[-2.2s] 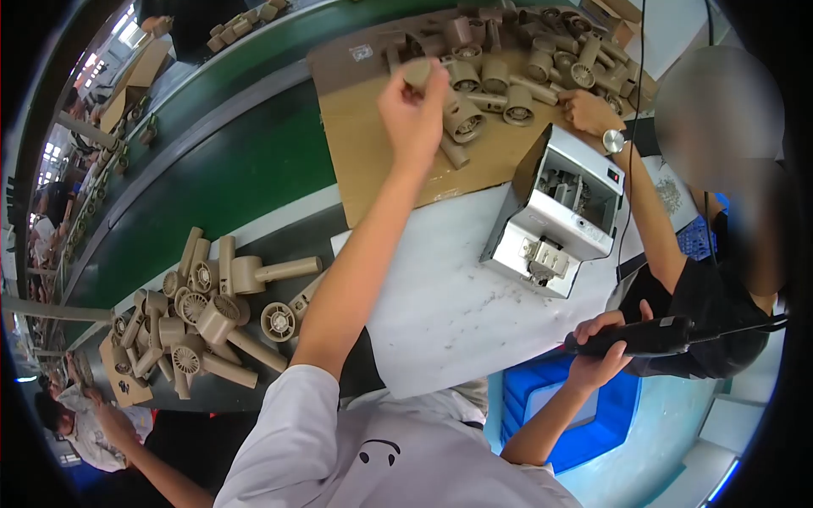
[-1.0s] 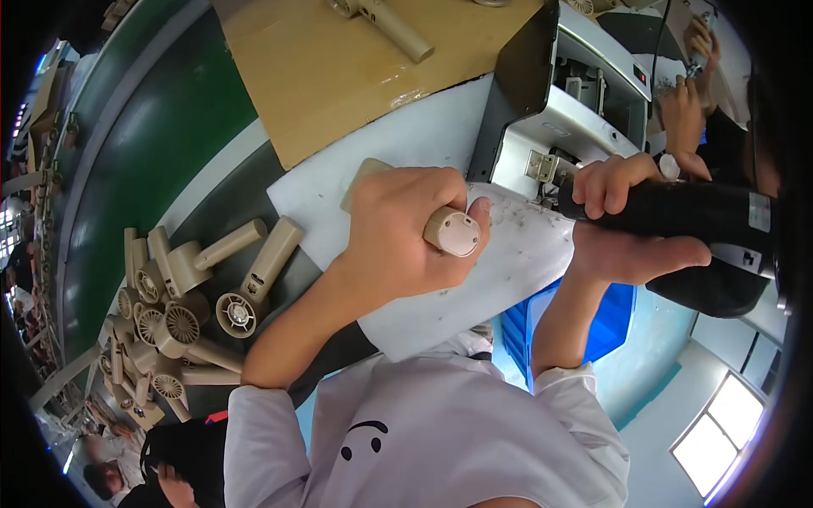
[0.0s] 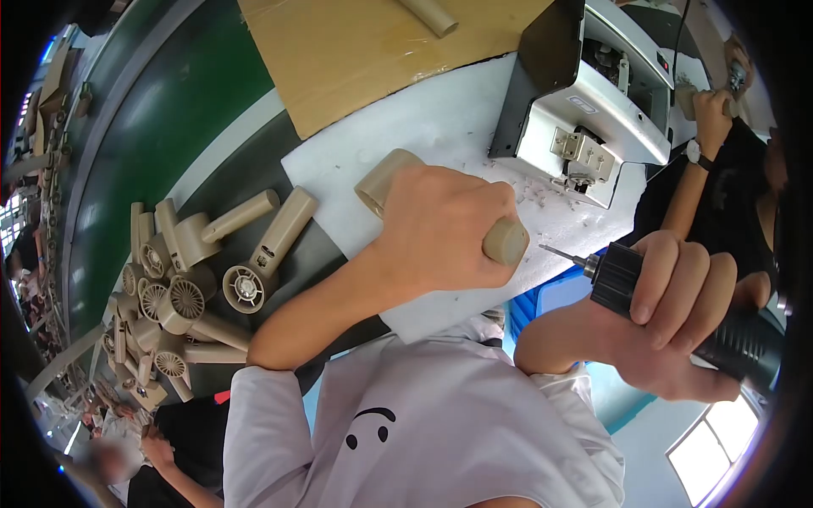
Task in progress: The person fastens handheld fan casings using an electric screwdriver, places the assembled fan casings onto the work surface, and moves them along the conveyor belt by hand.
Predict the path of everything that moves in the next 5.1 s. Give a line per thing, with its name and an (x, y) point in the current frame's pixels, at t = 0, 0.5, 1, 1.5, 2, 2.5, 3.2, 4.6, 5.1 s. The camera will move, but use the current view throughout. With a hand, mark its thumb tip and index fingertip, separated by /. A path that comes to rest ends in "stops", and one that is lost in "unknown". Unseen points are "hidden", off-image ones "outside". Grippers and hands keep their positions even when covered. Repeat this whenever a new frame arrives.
black electric screwdriver: (680, 311) (659, 305) (690, 268) (677, 200) (679, 239) (676, 333) (669, 322) (663, 304) (665, 304)
beige handheld fan casing: (438, 210) (442, 211) (434, 207) (436, 198) (437, 203) (429, 204) (433, 206) (453, 216) (465, 223)
left hand: (501, 215)/(477, 231) (497, 232)/(489, 235) (497, 217)/(476, 226) (490, 199)/(457, 213) (501, 225)/(488, 214) (503, 214)/(471, 219) (505, 211)/(475, 218) (521, 253)/(519, 224) (527, 245)/(542, 236)
right hand: (731, 395)/(758, 283) (703, 416)/(742, 291) (727, 376)/(752, 250) (722, 299)/(709, 149) (733, 291)/(704, 190) (720, 433)/(747, 333) (709, 436)/(752, 307) (692, 436)/(756, 297) (707, 424)/(755, 305)

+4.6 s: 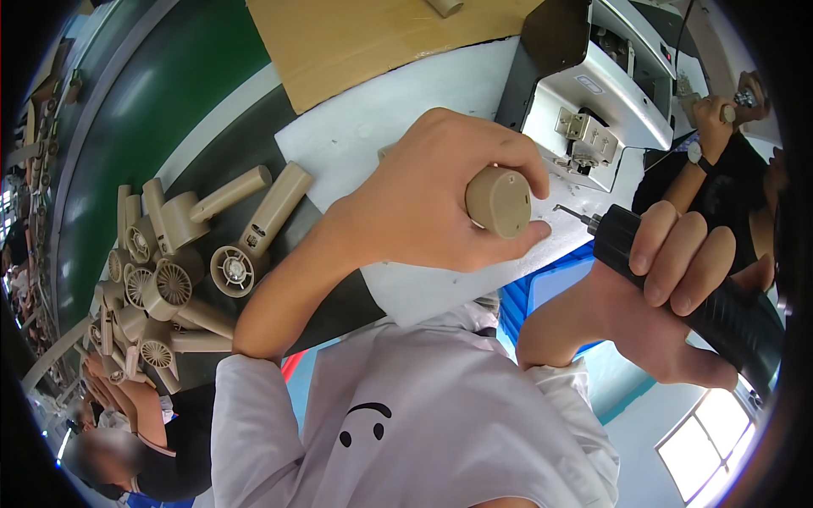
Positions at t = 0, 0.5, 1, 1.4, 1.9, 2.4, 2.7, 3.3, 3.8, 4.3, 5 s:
black electric screwdriver: (680, 277) (681, 278) (674, 267) (677, 326) (687, 199) (671, 176) (677, 200) (653, 308) (706, 284) (717, 249) (647, 237)
beige handheld fan casing: (457, 187) (468, 195) (464, 202) (449, 194) (445, 195) (444, 194) (445, 193) (447, 198) (388, 167) (295, 80) (269, 80)
beige handheld fan casing: (445, 5) (445, 5) (445, 5) (445, 5) (445, 5) (445, 5) (445, 5) (445, 5) (445, 5) (445, 5) outside
left hand: (528, 227)/(527, 196) (534, 219)/(550, 210) (528, 223)/(550, 218) (515, 217)/(484, 211) (512, 216)/(485, 216) (505, 210)/(482, 209) (508, 207)/(484, 209) (508, 218)/(490, 212) (459, 164)/(446, 140) (322, 85)/(296, 60) (445, 6)/outside
right hand: (711, 416)/(771, 264) (724, 403)/(770, 273) (727, 404)/(764, 251) (712, 435)/(740, 338) (736, 300)/(739, 170) (728, 270)/(693, 132) (744, 275)/(717, 159) (702, 412)/(737, 314) (729, 370)/(759, 260) (728, 295)/(715, 211) (720, 292)/(711, 205)

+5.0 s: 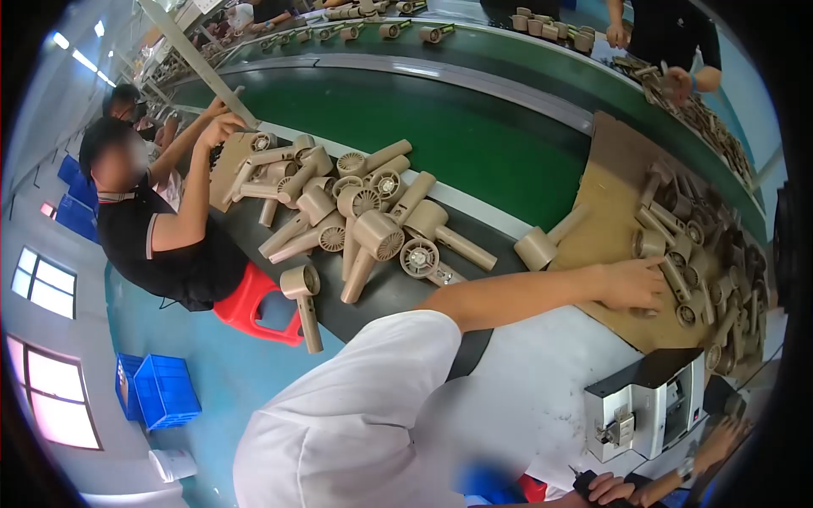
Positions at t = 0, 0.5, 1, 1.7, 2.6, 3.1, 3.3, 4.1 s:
black electric screwdriver: (603, 490) outside (656, 471) (628, 491) (624, 459) (642, 477) (647, 463) (604, 492)
beige handheld fan casing: (661, 260) (611, 348) (570, 369) (552, 377) (541, 383) stops
left hand: (637, 308)/(649, 309) (623, 372)/(634, 359) (595, 390)/(583, 381) (573, 405)/(568, 398) (560, 418)/(562, 406) (562, 419)/(562, 409) stops
right hand: outside/(649, 494) outside/(672, 498) outside/(681, 450) outside/(670, 485) outside/(657, 463) outside/(677, 471) outside/(676, 454) outside/(637, 502)

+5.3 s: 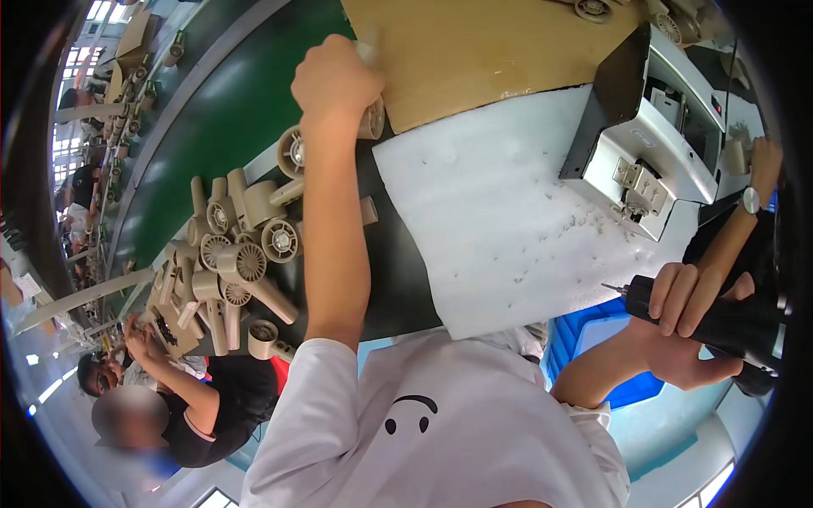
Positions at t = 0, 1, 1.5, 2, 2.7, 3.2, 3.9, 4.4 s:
black electric screwdriver: (699, 317) (728, 311) (732, 327) (744, 270) (716, 224) (693, 321) (722, 263) (709, 212)
beige handheld fan casing: (370, 114) (329, 102) (217, 160) stops
beige handheld fan casing: (324, 114) (311, 153) stops
beige handheld fan casing: hidden outside outside (504, 36) (512, 185) (502, 206) stops
left hand: (362, 76)/(348, 62) (363, 129)/(365, 91) outside outside/(510, 3) (560, 194)/(536, 201) (548, 235)/(548, 224) (555, 220)/(533, 224) (556, 219)/(531, 223)
right hand: (729, 381)/(738, 287) (743, 356)/(737, 274) (741, 358)/(732, 286) unknown

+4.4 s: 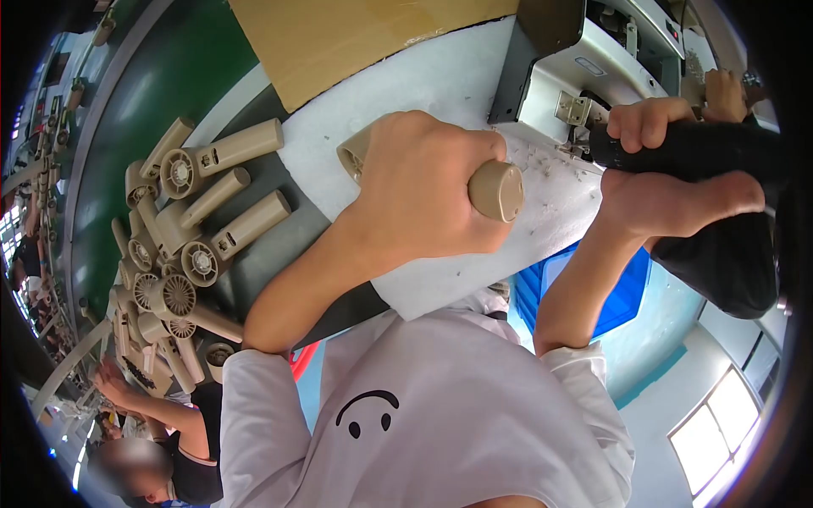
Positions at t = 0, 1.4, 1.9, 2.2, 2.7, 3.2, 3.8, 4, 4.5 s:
black electric screwdriver: (686, 150) (742, 262) (712, 201) (696, 169) (700, 275) (678, 262) (667, 254) (704, 232) (693, 165)
beige handheld fan casing: (429, 173) (117, 193) stops
beige handheld fan casing: outside outside outside outside (402, 145) (402, 168) (403, 176) (411, 180) (414, 174)
left hand: (493, 177)/(461, 188) outside outside outside (488, 153)/(456, 164) (490, 190)/(465, 185) (499, 201)/(478, 189) (498, 202)/(479, 191) (498, 191)/(478, 189)
right hand: (754, 250)/(702, 101) (759, 337)/(771, 216) (750, 313)/(758, 159) (743, 270)/(721, 112) (747, 405)/(774, 281) (737, 407)/(766, 270) (724, 403)/(758, 268) (742, 361)/(762, 220) (746, 268)/(719, 121)

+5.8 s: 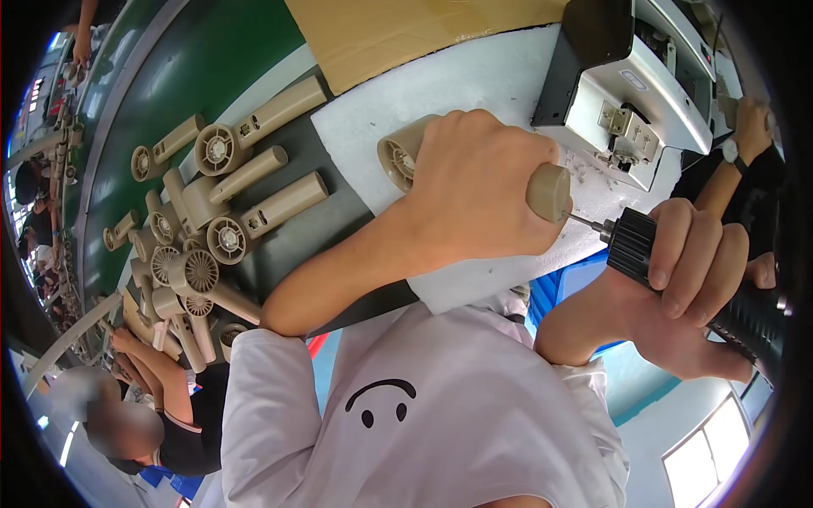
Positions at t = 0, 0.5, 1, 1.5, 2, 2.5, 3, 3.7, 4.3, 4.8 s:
black electric screwdriver: (689, 277) (731, 283) (745, 295) (712, 222) (746, 249) (748, 259) (758, 221) (736, 288) (735, 295) (724, 297)
beige handheld fan casing: (470, 174) (370, 51) (220, 3) outside stops
beige handheld fan casing: hidden hidden outside outside outside (343, 7) stops
left hand: (542, 195)/(517, 190) (474, 44)/(443, 29) outside unknown
right hand: (736, 394)/(756, 285) (759, 373)/(776, 271) (752, 345)/(749, 262) (739, 253)/(731, 247) (754, 286)/(743, 221) (753, 297)/(752, 235) (763, 272)/(754, 200) (740, 323)/(732, 262) (719, 343)/(729, 239) (706, 344)/(720, 255)

